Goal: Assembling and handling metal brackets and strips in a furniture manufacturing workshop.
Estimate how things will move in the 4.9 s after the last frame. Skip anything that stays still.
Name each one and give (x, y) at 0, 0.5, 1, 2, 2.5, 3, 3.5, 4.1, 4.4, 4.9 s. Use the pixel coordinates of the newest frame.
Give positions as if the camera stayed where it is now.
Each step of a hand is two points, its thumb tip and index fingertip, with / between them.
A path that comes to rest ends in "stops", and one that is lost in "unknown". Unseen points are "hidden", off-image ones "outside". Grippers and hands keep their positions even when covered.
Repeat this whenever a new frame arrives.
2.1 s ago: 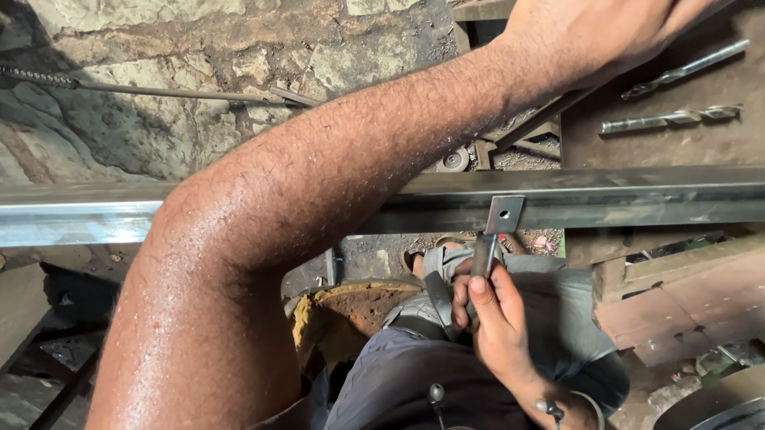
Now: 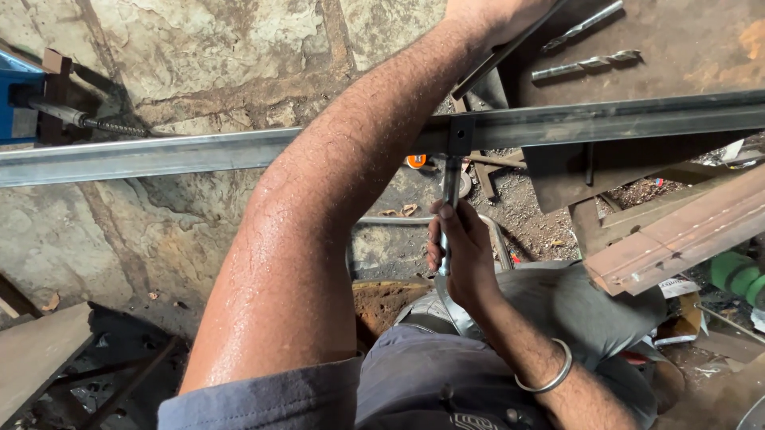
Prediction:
steel U-bracket with rod handle: (453, 173) (454, 174) (515, 285) (610, 314) (443, 182) (389, 176) (396, 187) (528, 232) (546, 254) (460, 220)
dark L-shaped Allen key: (589, 165) (589, 165) (589, 165) (589, 165) (589, 165) (579, 140) (602, 207) (559, 245) (506, 202) (383, 103)
right hand: (447, 208)/(434, 212) (449, 207)/(436, 210) (512, 327)/(505, 328) (599, 352)/(578, 330) (555, 230)/(573, 222) (574, 170)/(588, 171) (591, 241)/(590, 244) (558, 264)/(555, 249) (517, 283)/(527, 253) (472, 255)/(464, 259)

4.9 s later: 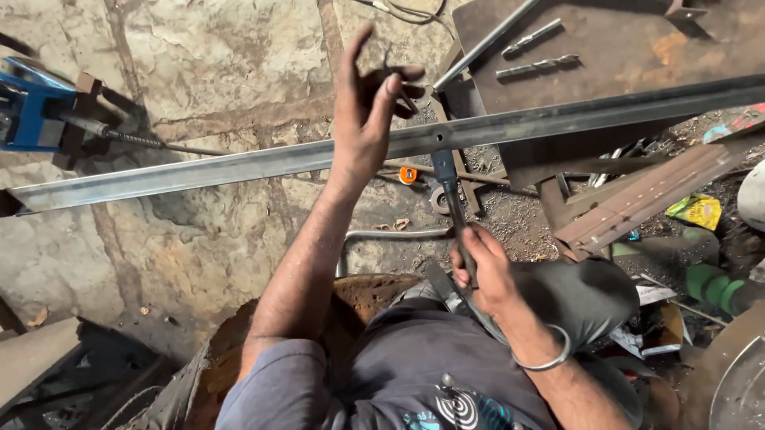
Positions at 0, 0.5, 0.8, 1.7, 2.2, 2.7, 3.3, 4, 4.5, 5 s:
steel U-bracket with rod handle: (454, 203) (447, 180) (442, 175) (445, 172) (445, 170) (449, 170) (438, 170) (443, 169) stops
dark L-shaped Allen key: (392, 78) (429, 91) (439, 106) hidden hidden hidden hidden hidden (445, 118) hidden
left hand: (391, 77)/(379, 37) (426, 95)/(434, 60) (442, 107)/(456, 81) (449, 135)/(442, 126) (455, 134)/(449, 125) (461, 127)/(442, 122) (460, 119)/(440, 119) (462, 118)/(439, 117) (452, 101)/(433, 113) (459, 110)/(441, 112)
right hand: (466, 234)/(459, 239) (457, 210)/(438, 209) (452, 204)/(434, 205) (457, 197)/(436, 202) (457, 194)/(439, 202) (456, 202)/(450, 206) (441, 200)/(433, 201) (445, 197)/(438, 200) stops

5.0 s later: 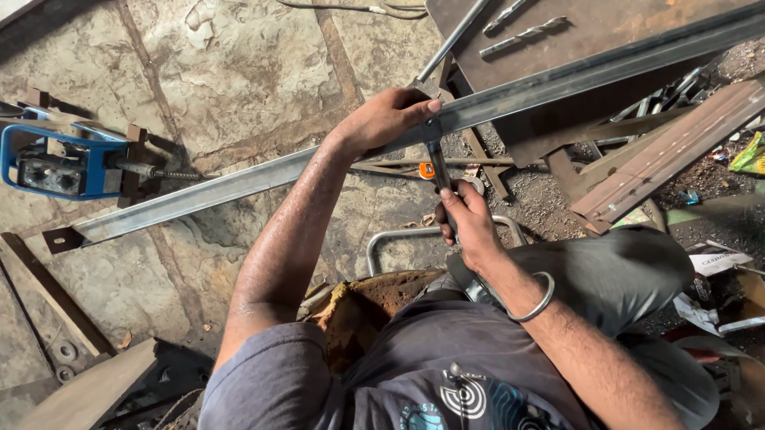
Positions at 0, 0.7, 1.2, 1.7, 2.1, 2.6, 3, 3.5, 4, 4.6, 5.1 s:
steel U-bracket with rod handle: (439, 165) (447, 180) (445, 182) (442, 179) (438, 175) (447, 180) (465, 199) (528, 195) (479, 95) (380, 62) (410, 92)
dark L-shaped Allen key: hidden hidden hidden hidden hidden hidden (391, 77) (446, 122) (501, 167) (544, 164) (506, 163)
left hand: (438, 104)/(428, 108) (432, 120)/(431, 128) (449, 148)/(445, 129) (451, 142)/(445, 129) (446, 142)/(440, 128) (457, 142)/(443, 130) (380, 32)/(372, 51) (485, 212)/(490, 212) (504, 134)/(516, 128) (376, 31)/(379, 36) (409, 61)/(414, 68)
right hand: (445, 191)/(440, 195) (454, 205)/(453, 212) (454, 205)/(451, 211) (452, 204)/(444, 199) (448, 202)/(442, 206) (459, 202)/(454, 209) (486, 227)/(481, 226) (547, 192)/(540, 175) (505, 168)/(505, 161) (533, 174)/(538, 164) (510, 160)/(527, 132)

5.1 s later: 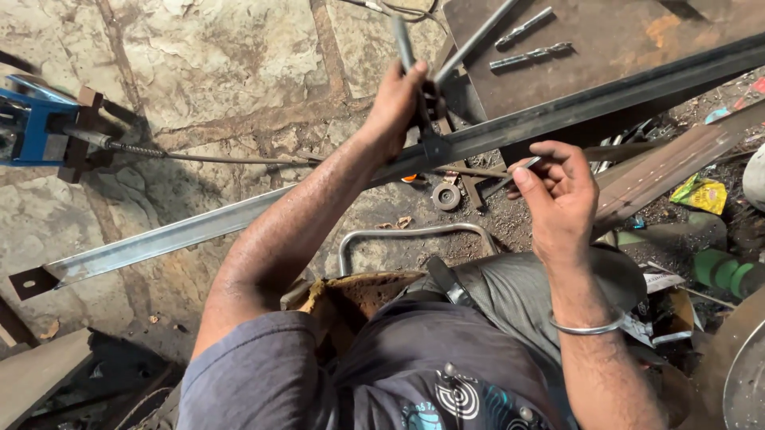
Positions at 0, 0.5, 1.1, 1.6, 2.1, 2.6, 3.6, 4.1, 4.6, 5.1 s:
dark L-shaped Allen key: (514, 173) (502, 154) (458, 147) (446, 153) (441, 150) (447, 156) (442, 162) (452, 162) (443, 154) (445, 159)
left hand: (422, 63)/(424, 70) (428, 73)/(427, 92) (430, 76)/(430, 92) (430, 77)/(429, 91) (428, 77)/(428, 93) (428, 76)/(428, 93) (429, 75)/(431, 91) (430, 76)/(430, 91) (432, 73)/(431, 92) (442, 111)/(433, 112)
right hand: (518, 171)/(536, 146) (495, 157)/(514, 136) (457, 155)/(466, 133) (457, 172)/(481, 147) (448, 162)/(439, 148) (451, 159)/(454, 150) (442, 166)/(446, 167) (453, 160)/(456, 160) (437, 162)/(452, 157) (501, 222)/(509, 206)

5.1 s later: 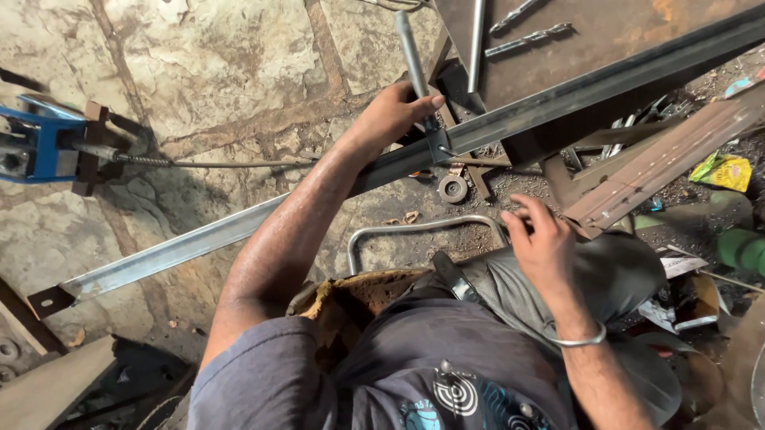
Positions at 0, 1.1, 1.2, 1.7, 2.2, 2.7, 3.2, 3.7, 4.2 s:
steel U-bracket with rod handle: (422, 93) (414, 92) (415, 89) (403, 20) (724, 141) (687, 241) stops
dark L-shaped Allen key: (445, 152) (438, 147) (438, 144) (527, 246) (596, 307) (629, 358) (642, 333) hidden hidden
left hand: (439, 102)/(430, 103) (430, 101)/(422, 102) (430, 101)/(423, 102) (419, 26)/(413, 39) (710, 145)/(681, 125) outside (646, 300)/(649, 267) (694, 178)/(688, 156) outside
right hand: (506, 213)/(513, 197) (446, 155)/(455, 144) (448, 152)/(457, 149) (532, 252)/(536, 248) (610, 322)/(608, 311) (633, 368)/(628, 356) (635, 335)/(632, 327) (672, 336)/(663, 321) (656, 368)/(646, 350)

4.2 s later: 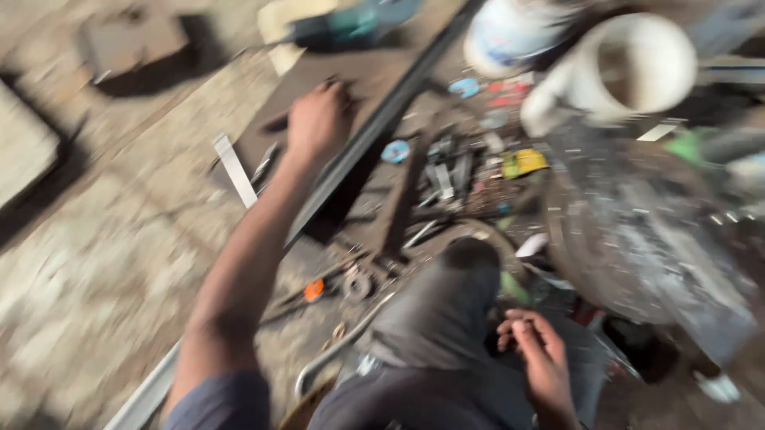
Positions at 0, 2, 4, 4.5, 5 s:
left hand: (353, 105)/(344, 100) (360, 204)/(348, 192) unknown
right hand: (520, 325)/(510, 316) (575, 371)/(574, 364) (514, 418)/(507, 382) (515, 255)/(519, 241) (450, 209)/(449, 217)

